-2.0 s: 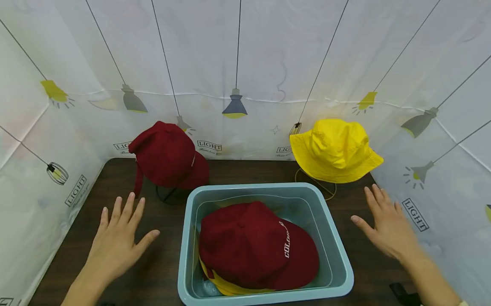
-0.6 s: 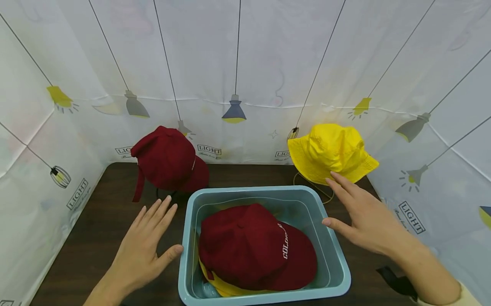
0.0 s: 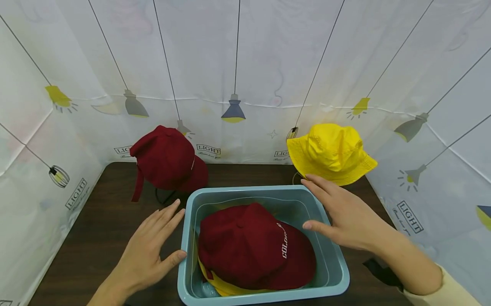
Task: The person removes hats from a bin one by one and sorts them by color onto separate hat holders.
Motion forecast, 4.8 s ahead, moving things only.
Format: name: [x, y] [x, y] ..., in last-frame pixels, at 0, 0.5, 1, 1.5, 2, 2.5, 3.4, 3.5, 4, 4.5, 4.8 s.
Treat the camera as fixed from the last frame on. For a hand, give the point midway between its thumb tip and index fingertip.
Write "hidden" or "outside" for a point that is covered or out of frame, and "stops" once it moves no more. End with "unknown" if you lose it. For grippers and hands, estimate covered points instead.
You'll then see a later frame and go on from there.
dark red baseball cap: [251, 247] [251, 247] [251, 247] [251, 247] [251, 247] [250, 248] [251, 246] [251, 244] [251, 235] [249, 217] [247, 203]
right hand: [307, 202] [290, 210] [272, 221] [257, 230] [255, 230] [257, 229] [264, 224] [264, 224] [271, 215] [276, 197] [278, 181]

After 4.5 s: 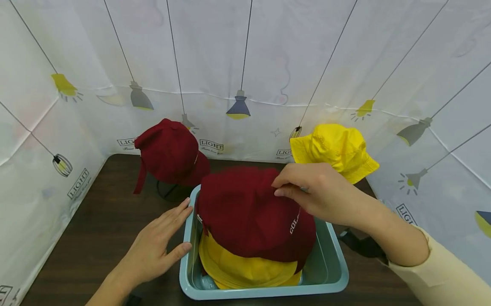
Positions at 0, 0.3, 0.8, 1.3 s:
dark red baseball cap: [253, 213] [252, 199] [245, 177] [236, 155]
right hand: [282, 194] [284, 178] [277, 151] [262, 127]

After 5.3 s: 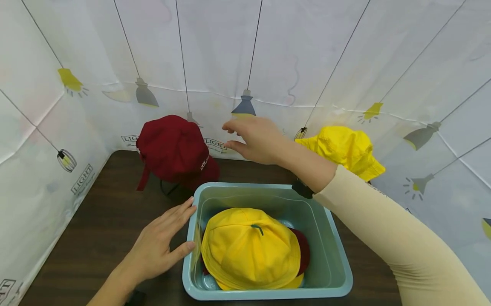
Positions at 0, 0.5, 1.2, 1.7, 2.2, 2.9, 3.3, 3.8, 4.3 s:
yellow bucket hat with green sprout: [251, 248] [251, 248] [251, 248] [251, 248] [253, 246] [254, 245] [258, 243] [264, 240] [275, 229]
right hand: [232, 139] [263, 157] [267, 205] [263, 224] [266, 225] [269, 223] [274, 220] [280, 214] [292, 201]

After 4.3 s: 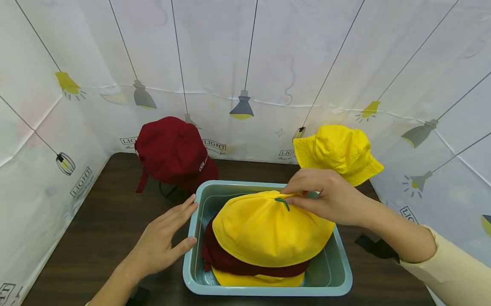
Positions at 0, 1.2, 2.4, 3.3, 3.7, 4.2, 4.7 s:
yellow bucket hat with green sprout: [273, 229] [301, 200] [340, 166] [363, 146] [370, 138] [380, 129] [383, 125]
right hand: [290, 201] [333, 167] [381, 126] [405, 103] [411, 93] [423, 84] [424, 83]

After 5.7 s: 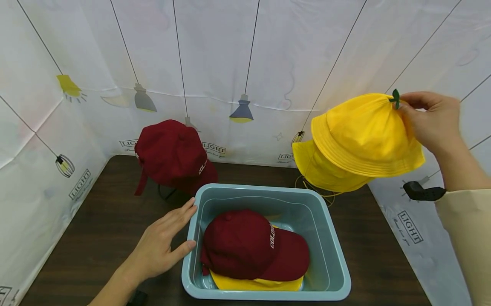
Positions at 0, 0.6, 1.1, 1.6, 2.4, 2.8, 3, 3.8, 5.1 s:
yellow bucket hat with green sprout: [367, 136] [356, 144] [347, 150] [341, 153] stops
right hand: [401, 101] [384, 113] [375, 121] [370, 127] [365, 130] [369, 130] [374, 128] [374, 132] [327, 158]

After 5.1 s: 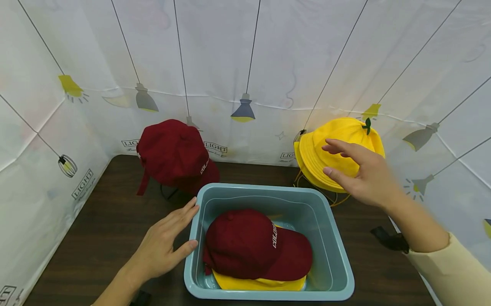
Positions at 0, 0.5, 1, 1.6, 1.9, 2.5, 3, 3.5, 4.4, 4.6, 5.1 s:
right hand: [329, 157] [302, 171] [277, 189] [257, 208] [253, 213] [248, 221] [245, 231] [245, 231] [248, 229] [248, 227] [252, 222]

